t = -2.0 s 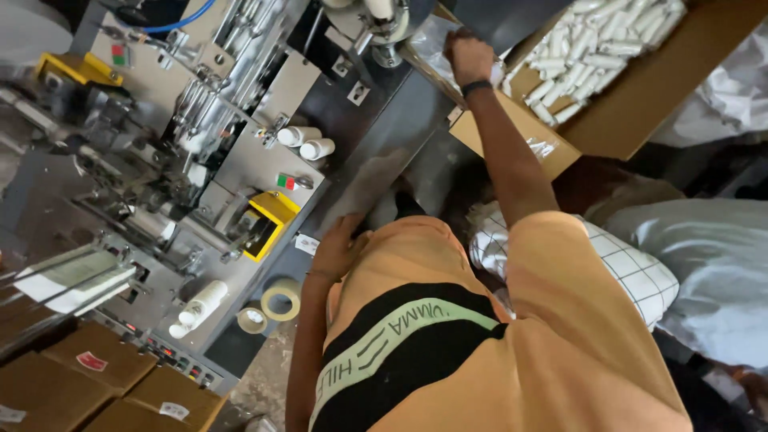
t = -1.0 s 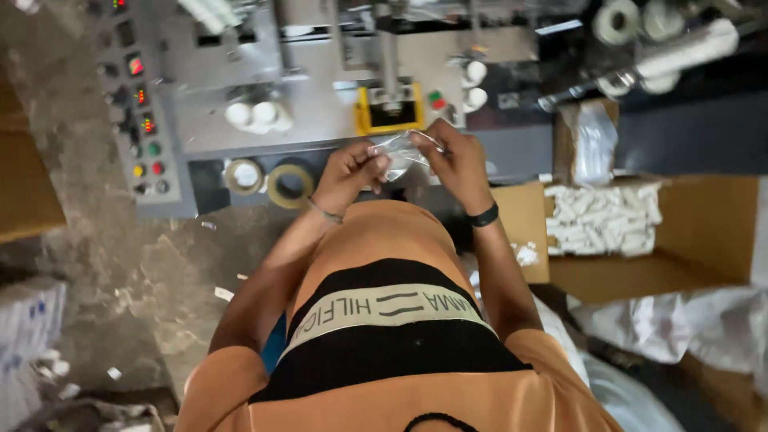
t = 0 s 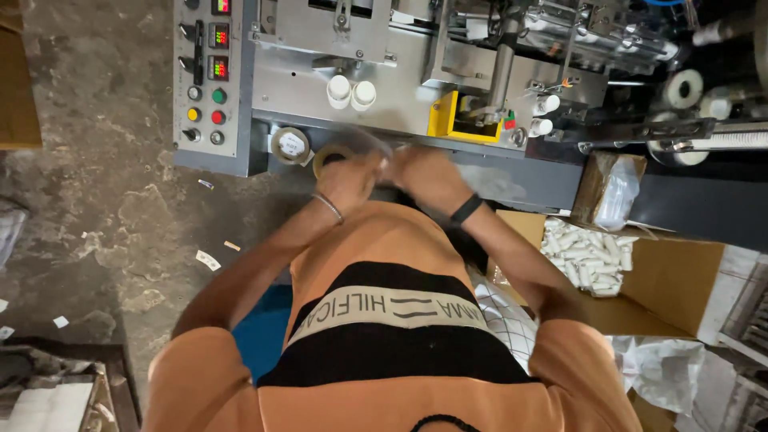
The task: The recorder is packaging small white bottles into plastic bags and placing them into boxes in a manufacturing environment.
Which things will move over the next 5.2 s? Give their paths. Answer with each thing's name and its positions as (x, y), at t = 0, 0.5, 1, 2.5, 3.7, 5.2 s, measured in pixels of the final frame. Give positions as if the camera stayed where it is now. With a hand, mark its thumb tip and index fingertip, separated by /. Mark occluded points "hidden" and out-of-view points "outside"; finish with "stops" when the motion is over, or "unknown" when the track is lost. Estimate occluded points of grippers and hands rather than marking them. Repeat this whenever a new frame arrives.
clear plastic bag: (374, 154) (375, 117) (433, 182) (749, 186) hidden hidden
stack of white paper cups: (364, 95) (376, 106) (432, 193) (750, 184) hidden hidden
long stack of white paper cups: (540, 127) (540, 127) (540, 127) (540, 127) (506, 167) (500, 221)
left hand: (380, 175)/(378, 170) (368, 155)/(368, 132) (430, 157)/(434, 139) (670, 224)/(655, 176) (508, 209)/(491, 195) (507, 212)/(509, 165)
right hand: (388, 175)/(390, 168) (390, 144)/(393, 134) (456, 157)/(458, 145) (749, 234)/outside (502, 173)/(521, 153) (565, 204)/(532, 165)

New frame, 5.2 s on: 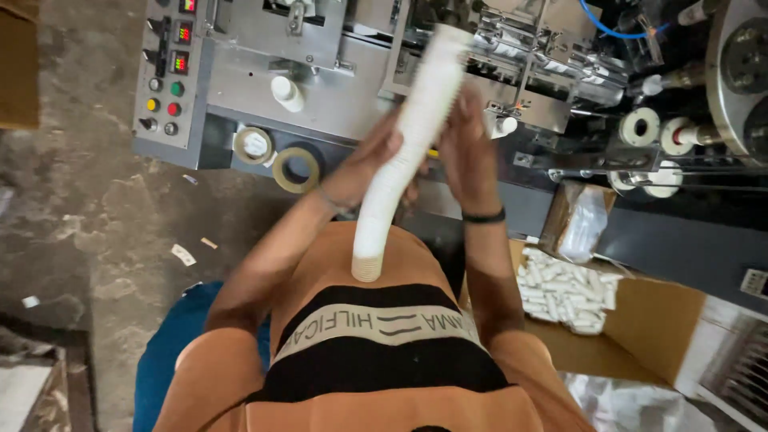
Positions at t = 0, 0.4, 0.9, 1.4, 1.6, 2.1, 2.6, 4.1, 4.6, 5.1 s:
long stack of white paper cups: (402, 162) (355, 154) (254, 170) (277, 164) (319, 171) (317, 179) (286, 168) (320, 164) (320, 153) (325, 154)
stack of white paper cups: hidden hidden hidden hidden hidden (401, 112) (360, 106) stops
stack of white paper cups: hidden hidden hidden hidden hidden hidden hidden hidden (397, 128) (377, 114)
left hand: (388, 130)/(410, 97) (328, 148)/(365, 148) (233, 119)/(255, 120) (263, 121)/(280, 115) (306, 152)/(306, 127) (310, 173)/(331, 168) (291, 164)/(293, 152) (323, 173)/(318, 153) (314, 153)/(315, 145) (324, 153)/(321, 145)
right hand: (456, 135)/(435, 101) (376, 131)/(388, 75) (326, 115)/(340, 88) (329, 105)/(342, 80) (367, 86)/(369, 72) (361, 127)/(383, 100) (337, 118)/(360, 89) (335, 156)/(336, 145) (360, 141)/(381, 120) (356, 123)/(378, 98)

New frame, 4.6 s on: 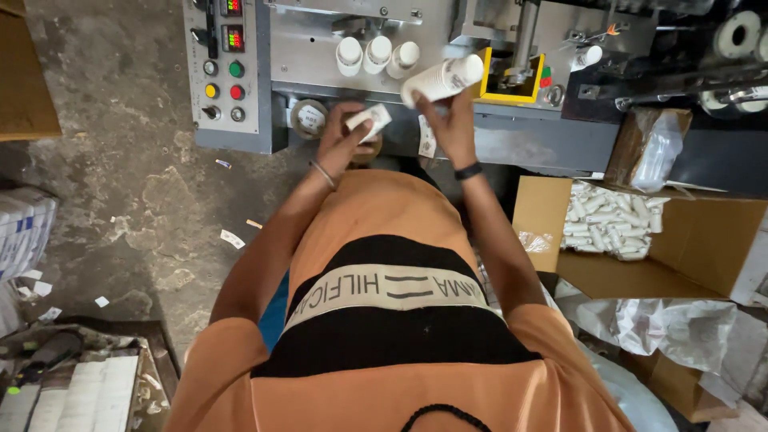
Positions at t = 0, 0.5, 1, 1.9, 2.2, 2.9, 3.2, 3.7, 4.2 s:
long stack of white paper cups: (370, 121) (370, 121) (404, 113) (368, 133) (371, 130) (372, 132) (371, 132) (369, 132) (376, 133)
stack of white paper cups: (442, 79) (416, 66) stops
left hand: (365, 123)/(362, 113) (371, 120)/(364, 111) (385, 106)/(393, 105) (363, 125)/(360, 125) (367, 123)/(362, 124) (367, 122)/(363, 124) (367, 123)/(363, 125) (364, 124)/(360, 125) (371, 125)/(368, 124)
right hand: (414, 101)/(433, 74) (404, 81)/(427, 47) (415, 109)/(417, 93) (435, 90)/(459, 66) (433, 89)/(455, 64) (439, 79)/(463, 46) (457, 87)/(485, 59) (452, 86)/(478, 59) (422, 91)/(434, 69)

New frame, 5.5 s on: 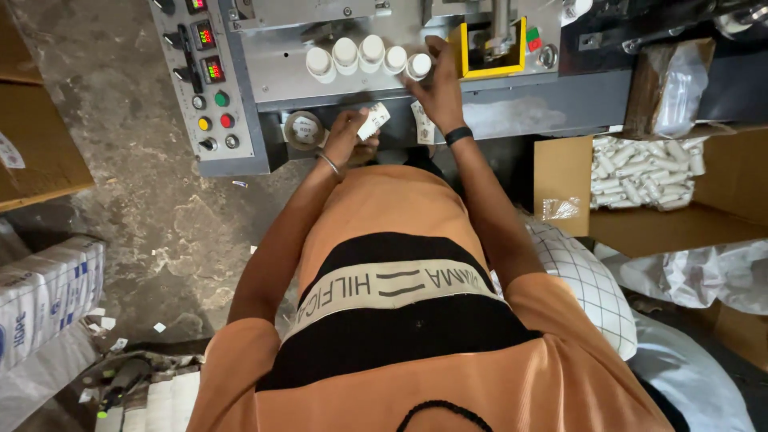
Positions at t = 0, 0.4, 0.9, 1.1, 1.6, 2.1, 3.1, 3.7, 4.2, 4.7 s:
long stack of white paper cups: (373, 120) (370, 118) (374, 113) (359, 104) (357, 109) (338, 98) (385, 117) hidden hidden hidden
stack of white paper cups: (576, 10) (576, 10) (576, 10) (576, 10) (576, 10) (576, 10) (576, 10) (610, 10) (534, 46) (650, 53)
stack of white paper cups: (395, 59) (411, 56) (385, 57) stops
left hand: (364, 111)/(366, 119) (363, 112)/(362, 117) (357, 105)/(368, 101) (343, 100)/(351, 98) (341, 101)/(346, 103) (322, 95)/(338, 91) (373, 110)/(366, 110) (469, 138)/(462, 139) (477, 147)/(471, 147) (512, 114)/(503, 115)
right hand: (406, 75)/(428, 42) (402, 69)/(419, 37) (376, 101)/(392, 65) (366, 69)/(379, 40) (356, 73)/(363, 39) (336, 86)/(344, 52) (402, 111)/(416, 87) (605, 17)/(625, 3) (512, 69)/(514, 44) (587, 92)/(594, 55)

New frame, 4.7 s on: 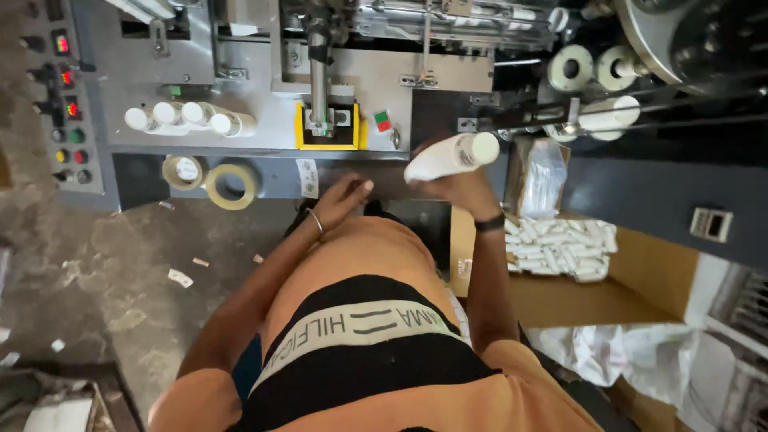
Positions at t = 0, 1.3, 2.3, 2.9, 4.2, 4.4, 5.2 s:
stack of white paper cups: (451, 157) (206, 190) (274, 185) (428, 169) stops
clear plastic bag: hidden hidden hidden hidden (488, 185) (444, 196) (331, 200)
left hand: (367, 189)/(367, 187) (219, 192)/(224, 173) (233, 181)/(256, 183) (315, 201)/(318, 202) (436, 205)/(431, 194) (455, 187)/(453, 184) (332, 207)/(336, 199)
right hand: (419, 179)/(422, 150) (244, 149)/(260, 116) (299, 182)/(312, 165) (417, 167)/(433, 158) (492, 192)/(489, 188) (454, 209)/(457, 197) (400, 184)/(408, 176)

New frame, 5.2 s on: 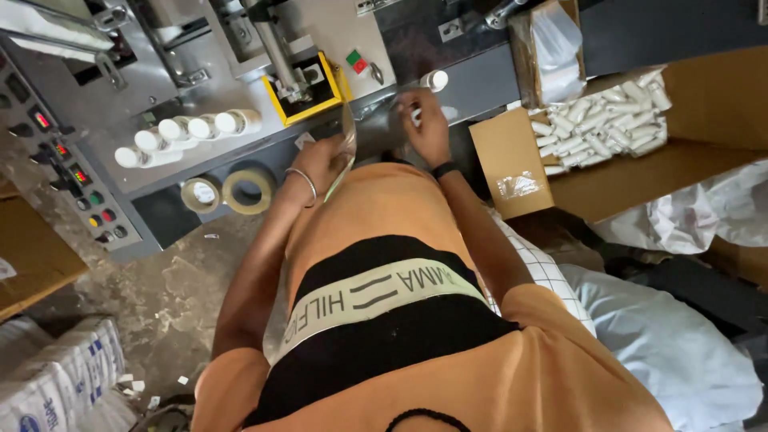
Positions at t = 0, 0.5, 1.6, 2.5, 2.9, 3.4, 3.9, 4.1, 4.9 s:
stack of white paper cups: (238, 121) (238, 121) (238, 121) (238, 121) (238, 121) (238, 121) (274, 98) (284, 112) (344, 159)
clear plastic bag: (343, 150) (327, 157) (321, 176) (182, 199) (235, 201) (281, 195) (286, 115) (288, 130) (346, 140)
left hand: (347, 157)/(348, 147) (328, 173)/(329, 165) (305, 178)/(310, 164) (122, 221)/(122, 228) (207, 205)/(205, 207) (272, 192)/(267, 190) (279, 134)/(274, 119) (284, 155)/(279, 135) (335, 124)/(327, 102)
right hand: (409, 107)/(416, 95) (378, 112)/(377, 110) (329, 162)/(331, 144) (264, 175)/(247, 158) (245, 203)/(237, 194) (285, 189)/(278, 184) (305, 118)/(287, 93) (308, 147)/(295, 131) (351, 138)/(344, 117)

